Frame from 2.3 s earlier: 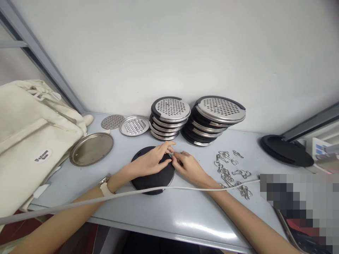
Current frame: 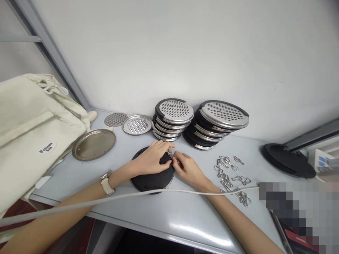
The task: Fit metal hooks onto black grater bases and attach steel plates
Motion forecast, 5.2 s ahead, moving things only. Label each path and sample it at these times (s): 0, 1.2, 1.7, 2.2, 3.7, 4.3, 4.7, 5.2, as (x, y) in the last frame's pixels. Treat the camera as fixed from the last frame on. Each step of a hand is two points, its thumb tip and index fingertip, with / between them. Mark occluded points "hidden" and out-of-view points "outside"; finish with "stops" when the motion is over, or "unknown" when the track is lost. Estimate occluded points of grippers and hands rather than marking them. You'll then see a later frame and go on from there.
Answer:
left hand: (170, 160)/(176, 149) (169, 160)/(176, 153) (169, 160)/(176, 153) (170, 162)/(175, 156) (169, 163)/(176, 159) (169, 163)/(176, 159) (169, 163)/(176, 158) (169, 164)/(177, 156)

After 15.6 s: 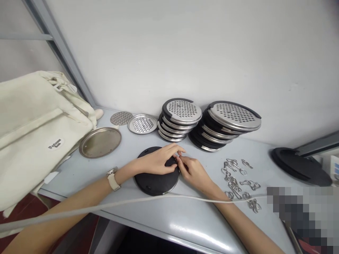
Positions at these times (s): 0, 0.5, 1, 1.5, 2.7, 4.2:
right hand: (177, 160)/(178, 169) (178, 159)/(181, 171) (179, 163)/(184, 172) (180, 166)/(186, 172) (179, 163)/(184, 171) (180, 165)/(187, 172)

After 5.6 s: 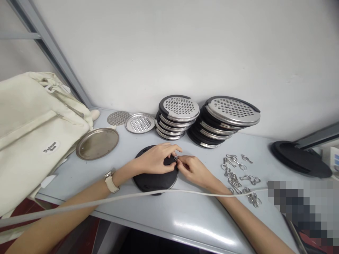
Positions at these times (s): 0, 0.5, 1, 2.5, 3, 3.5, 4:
right hand: (179, 163)/(184, 171) (179, 164)/(185, 170) (180, 166)/(187, 170) (179, 164)/(183, 171) (183, 166)/(191, 172) stops

